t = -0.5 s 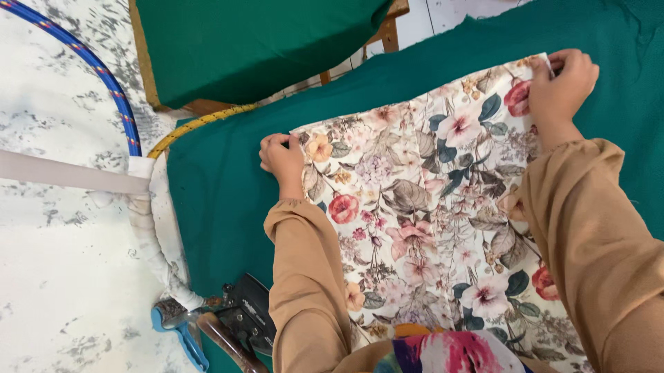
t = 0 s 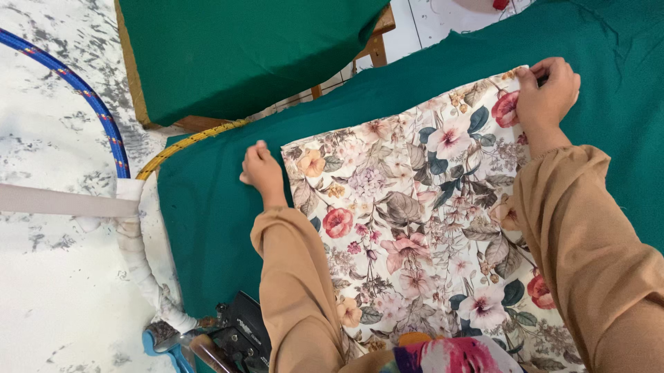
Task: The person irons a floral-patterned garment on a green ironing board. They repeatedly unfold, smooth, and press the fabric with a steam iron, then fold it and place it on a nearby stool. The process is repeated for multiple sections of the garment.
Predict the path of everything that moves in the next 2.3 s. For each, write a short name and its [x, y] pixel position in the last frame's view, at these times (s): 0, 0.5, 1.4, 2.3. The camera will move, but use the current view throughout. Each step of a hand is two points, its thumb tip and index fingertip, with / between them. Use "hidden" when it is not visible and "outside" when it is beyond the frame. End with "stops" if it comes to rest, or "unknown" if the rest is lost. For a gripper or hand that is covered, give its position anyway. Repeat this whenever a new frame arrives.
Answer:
floral-patterned garment: [425, 262] [427, 262] [416, 243] [415, 211]
left hand: [262, 141]/[266, 146] [279, 138]/[277, 146] [322, 165]/[304, 142] [342, 313]/[319, 296]
right hand: [523, 73]/[534, 73] [522, 56]/[533, 52] [450, 164]/[450, 130] [544, 287]/[543, 260]

